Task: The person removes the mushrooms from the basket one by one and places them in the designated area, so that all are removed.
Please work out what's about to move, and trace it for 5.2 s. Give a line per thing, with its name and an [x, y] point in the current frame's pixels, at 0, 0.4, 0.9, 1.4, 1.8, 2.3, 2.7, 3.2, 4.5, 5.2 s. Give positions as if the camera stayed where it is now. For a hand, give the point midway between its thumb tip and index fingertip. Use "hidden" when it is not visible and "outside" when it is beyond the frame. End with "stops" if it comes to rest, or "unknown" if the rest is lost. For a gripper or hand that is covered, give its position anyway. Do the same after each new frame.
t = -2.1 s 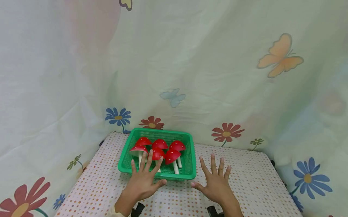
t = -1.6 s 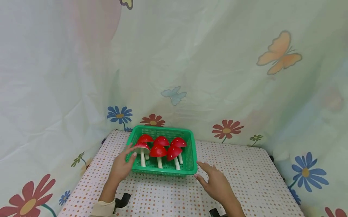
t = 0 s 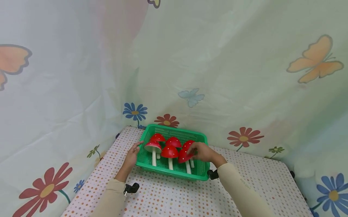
red-capped toy mushroom: [186, 159] [186, 158] [184, 157] [185, 155] [191, 149] [213, 137] [220, 144] [219, 150] [223, 156] [223, 156]
right hand: [197, 156] [198, 158] [195, 158] [196, 150] [206, 144] [231, 138] [238, 146] [237, 152] [241, 153] [197, 141]

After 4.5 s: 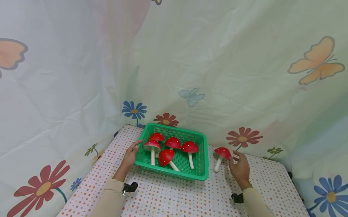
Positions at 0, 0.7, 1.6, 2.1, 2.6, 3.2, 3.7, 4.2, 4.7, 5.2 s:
red-capped toy mushroom: [167, 159] [167, 159] [167, 159] [165, 159] [169, 157] [184, 138] [231, 135] [248, 154] [243, 159] [241, 162]
right hand: [240, 153] [197, 141] [180, 154] [177, 155] [179, 150] [198, 133] [244, 135] [262, 157] [259, 165] [259, 172]

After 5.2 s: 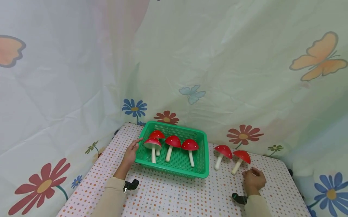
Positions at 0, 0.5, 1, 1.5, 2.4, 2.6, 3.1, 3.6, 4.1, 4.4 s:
pinkish-red-capped toy mushroom: [153, 146] [153, 146] [153, 146] [153, 146] [154, 146] [155, 147] [164, 136] [192, 124] [231, 131] [249, 142]
right hand: [259, 170] [247, 147] [204, 127] [173, 140] [168, 144] [169, 143] [180, 134] [208, 127] [249, 136] [267, 148]

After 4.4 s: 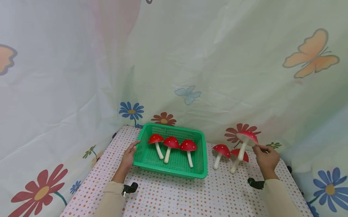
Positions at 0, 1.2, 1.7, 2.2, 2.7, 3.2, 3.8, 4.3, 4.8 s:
pinkish-red-capped toy mushroom: [246, 141] [256, 161] stops
right hand: [264, 146] [277, 169] [278, 163] [255, 137] [215, 124] [181, 127] [169, 140] [169, 140] [172, 137]

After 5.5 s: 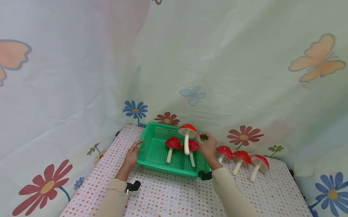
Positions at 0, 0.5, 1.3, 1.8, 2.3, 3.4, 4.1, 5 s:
red-capped toy mushroom: [188, 133] [220, 150] [219, 173] stops
right hand: [205, 135] [236, 157] [236, 178] [236, 183] [228, 167] [183, 139] [185, 147] [185, 141]

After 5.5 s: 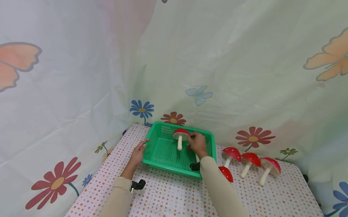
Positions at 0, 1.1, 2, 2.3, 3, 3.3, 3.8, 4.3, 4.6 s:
red-capped toy mushroom: [181, 137] [250, 163] [245, 186] stops
red-capped toy mushroom: [196, 156] [196, 156] [196, 156] [196, 156] [196, 156] [196, 156] [191, 150] [163, 151] [163, 151]
right hand: [196, 136] [268, 169] [267, 197] [268, 201] [218, 149] [208, 140] [203, 138] [188, 138] [180, 138]

